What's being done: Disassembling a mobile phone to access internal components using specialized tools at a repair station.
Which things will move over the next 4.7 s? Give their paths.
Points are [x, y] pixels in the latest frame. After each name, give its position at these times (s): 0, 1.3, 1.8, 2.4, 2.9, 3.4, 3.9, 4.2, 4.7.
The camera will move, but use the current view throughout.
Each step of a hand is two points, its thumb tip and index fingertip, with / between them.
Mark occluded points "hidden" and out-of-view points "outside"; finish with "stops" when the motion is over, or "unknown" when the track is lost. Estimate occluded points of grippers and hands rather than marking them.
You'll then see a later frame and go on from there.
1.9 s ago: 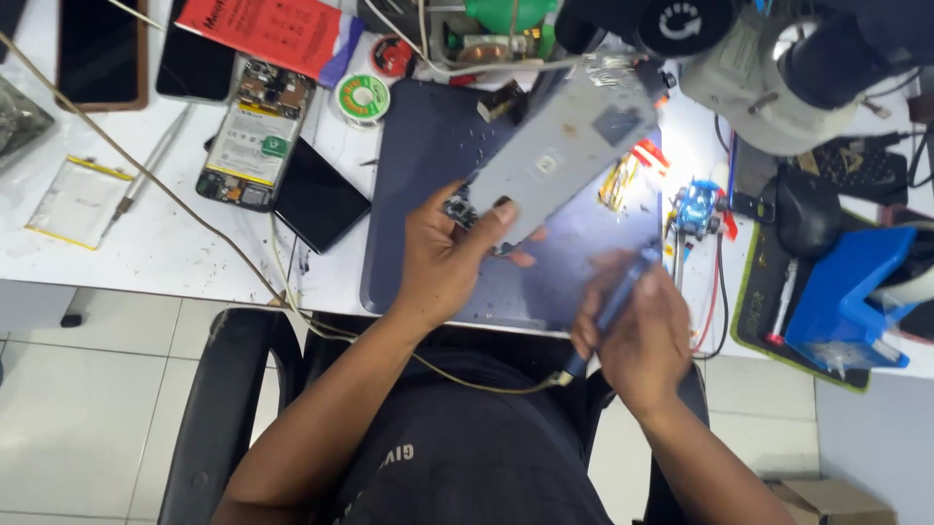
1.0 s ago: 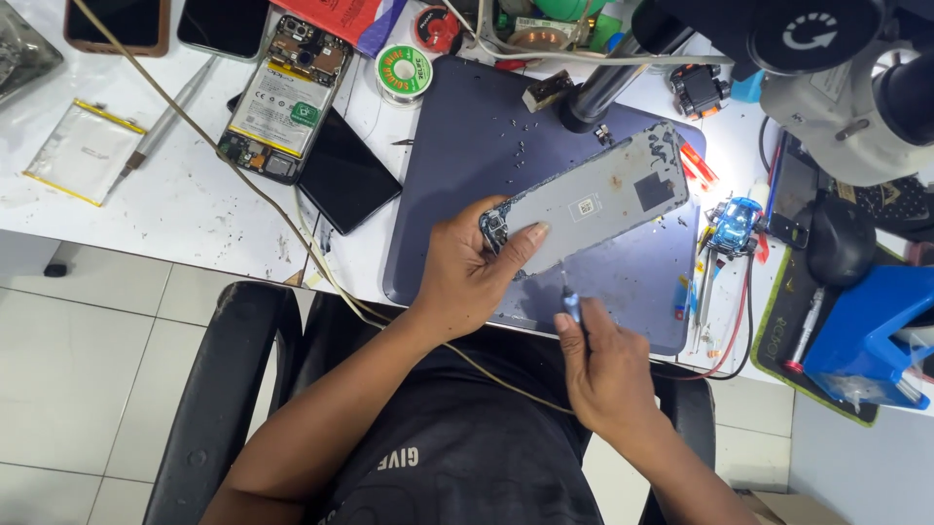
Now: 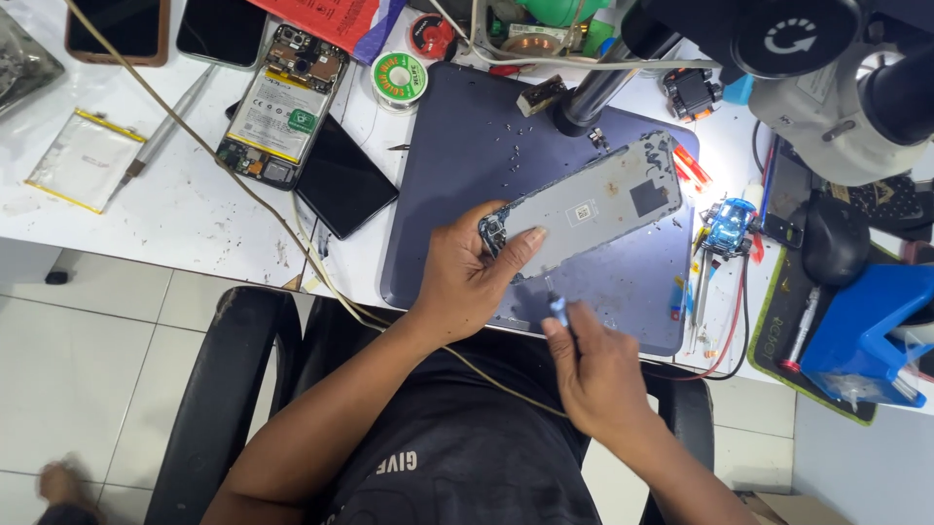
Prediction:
blue corded rotary tool: [562, 316] [541, 315] [545, 315] [563, 316] [552, 319] stops
left hand: [537, 239]/[518, 211] [535, 233]/[516, 211] [535, 230]/[516, 208] [548, 240]/[545, 228] [549, 241]/[543, 233] [549, 242]/[544, 235] [550, 243]/[547, 239] [549, 244]/[545, 235] [549, 243]/[545, 229]
right hand: [552, 328]/[565, 341] [530, 331]/[546, 342] [543, 327]/[544, 348] [558, 330]/[559, 311] [552, 333]/[551, 317] [544, 334]/[547, 319] stops

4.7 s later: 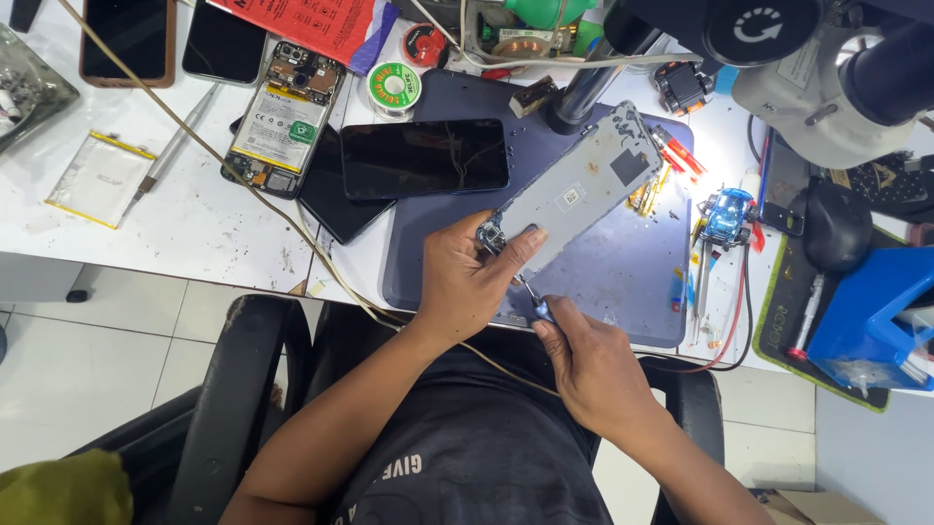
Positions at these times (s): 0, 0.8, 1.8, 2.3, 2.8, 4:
grey phone back cover: [569, 191] [570, 190] [570, 192] [536, 257] [548, 234] [484, 179]
blue corded rotary tool: [544, 314] [539, 315] [544, 315] [661, 319] [643, 323] [550, 304]
left hand: [539, 235]/[536, 223] [540, 234]/[536, 222] [538, 235]/[535, 224] [497, 243]/[491, 186] [570, 264]/[561, 256] [509, 220]/[503, 252]
right hand: [539, 329]/[543, 319] [539, 328]/[540, 317] [540, 330]/[541, 323] [637, 289]/[631, 275] [616, 288]/[603, 272] [549, 310]/[543, 296]

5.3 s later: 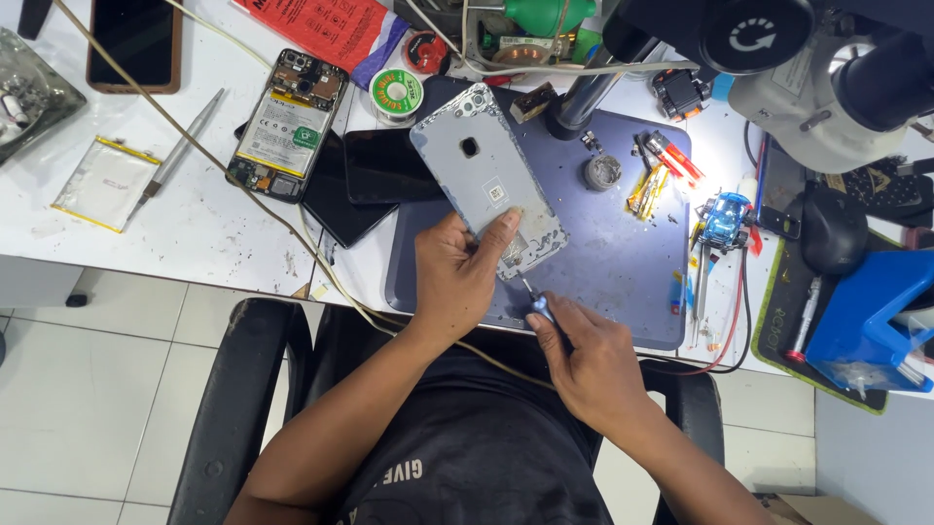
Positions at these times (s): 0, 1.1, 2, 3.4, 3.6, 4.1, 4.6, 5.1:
grey phone back cover: [489, 181] [487, 179] [490, 185] [532, 208] [532, 208] [532, 208] [532, 208] [562, 206]
blue corded rotary tool: [543, 309] [540, 307] [536, 310] hidden hidden [856, 369] [609, 359] [627, 330]
left hand: [516, 217]/[512, 249] [517, 212]/[514, 246] [516, 225]/[508, 261] [633, 399]/[603, 420] [639, 454]/[586, 452] [629, 363]/[613, 389] [624, 297]/[610, 292] [539, 232]/[523, 209]
right hand: [537, 315]/[536, 299] [530, 317]/[532, 300] [526, 319]/[526, 303] [645, 412]/[652, 410] [653, 451]/[689, 476] [790, 326]/[792, 326] [593, 345]/[598, 311] [624, 316]/[601, 300]

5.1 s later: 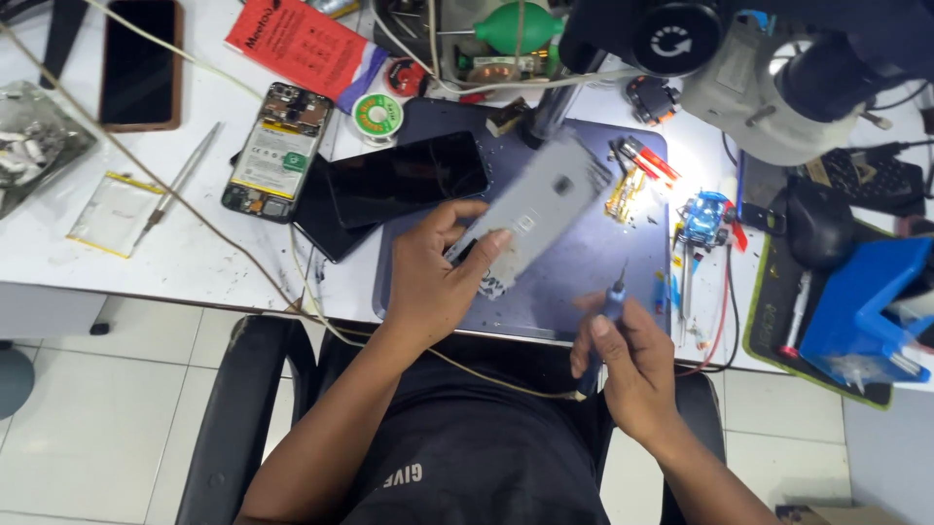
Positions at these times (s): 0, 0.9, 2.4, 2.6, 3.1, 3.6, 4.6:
grey phone back cover: [531, 214] [514, 240] [525, 235] [527, 235] [531, 237] [532, 236] [542, 239]
blue corded rotary tool: [604, 332] [571, 308] [554, 314] [553, 315] [545, 323] [543, 323] [526, 336]
left hand: [509, 239]/[495, 219] [492, 234]/[494, 216] [491, 229]/[500, 220] [490, 228]/[499, 220] [492, 231]/[500, 220] [497, 233]/[504, 225] [502, 235]/[509, 225]
right hand: [600, 318]/[579, 303] [566, 315]/[546, 312] [544, 328]/[534, 331] [550, 326]/[536, 330] [537, 334]/[530, 336] [534, 338]/[527, 337] [518, 349]/[520, 347]

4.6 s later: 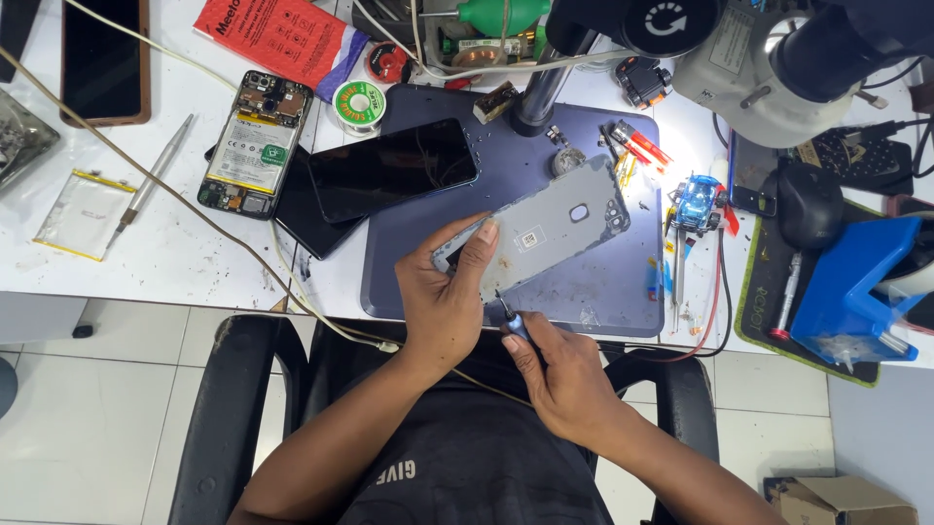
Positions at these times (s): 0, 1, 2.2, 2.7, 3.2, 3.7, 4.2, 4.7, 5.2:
grey phone back cover: [531, 230] [531, 228] [544, 232] [553, 231] [561, 232] [476, 179] [482, 178] stops
blue corded rotary tool: [518, 330] [510, 336] [516, 328] [514, 323] [520, 323] [554, 304] stops
left hand: [490, 228]/[497, 217] [486, 229]/[496, 217] [481, 240]/[504, 260] [489, 238]/[525, 238] [483, 243]/[501, 284] [484, 240]/[477, 221] [497, 243]/[494, 218] stops
right hand: [511, 344]/[512, 341] [505, 350]/[504, 339] [510, 343]/[514, 342] [512, 343]/[517, 345] [518, 335]/[522, 340] [558, 313]/[538, 307] [559, 305]/[545, 317] stops

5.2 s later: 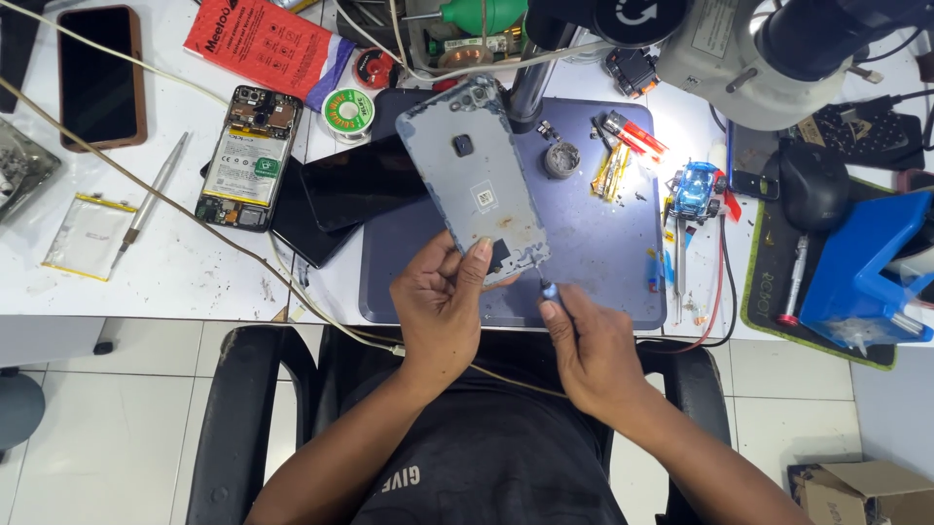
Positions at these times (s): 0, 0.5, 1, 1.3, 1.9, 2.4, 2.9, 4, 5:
grey phone back cover: [473, 179] [475, 184] [475, 183] [471, 181] [482, 188] [479, 186] [482, 185] [470, 185] [506, 265]
blue corded rotary tool: [550, 295] [537, 303] [542, 303] [537, 302] [533, 304] [545, 301] [548, 297] [549, 301] [609, 322]
left hand: [488, 245]/[482, 221] [489, 249]/[482, 222] [489, 246]/[482, 219] [490, 247]/[483, 220] [499, 248]/[495, 222] [496, 248]/[493, 224] [498, 248]/[494, 224] [485, 248]/[482, 226] [486, 270]/[471, 229]
right hand: [551, 307]/[541, 314] [540, 312]/[528, 318] [546, 309]/[535, 317] [541, 313]/[531, 323] [534, 315]/[524, 320] [547, 311]/[537, 322] [553, 305]/[548, 317] [552, 311]/[547, 327] [584, 290]/[590, 308]

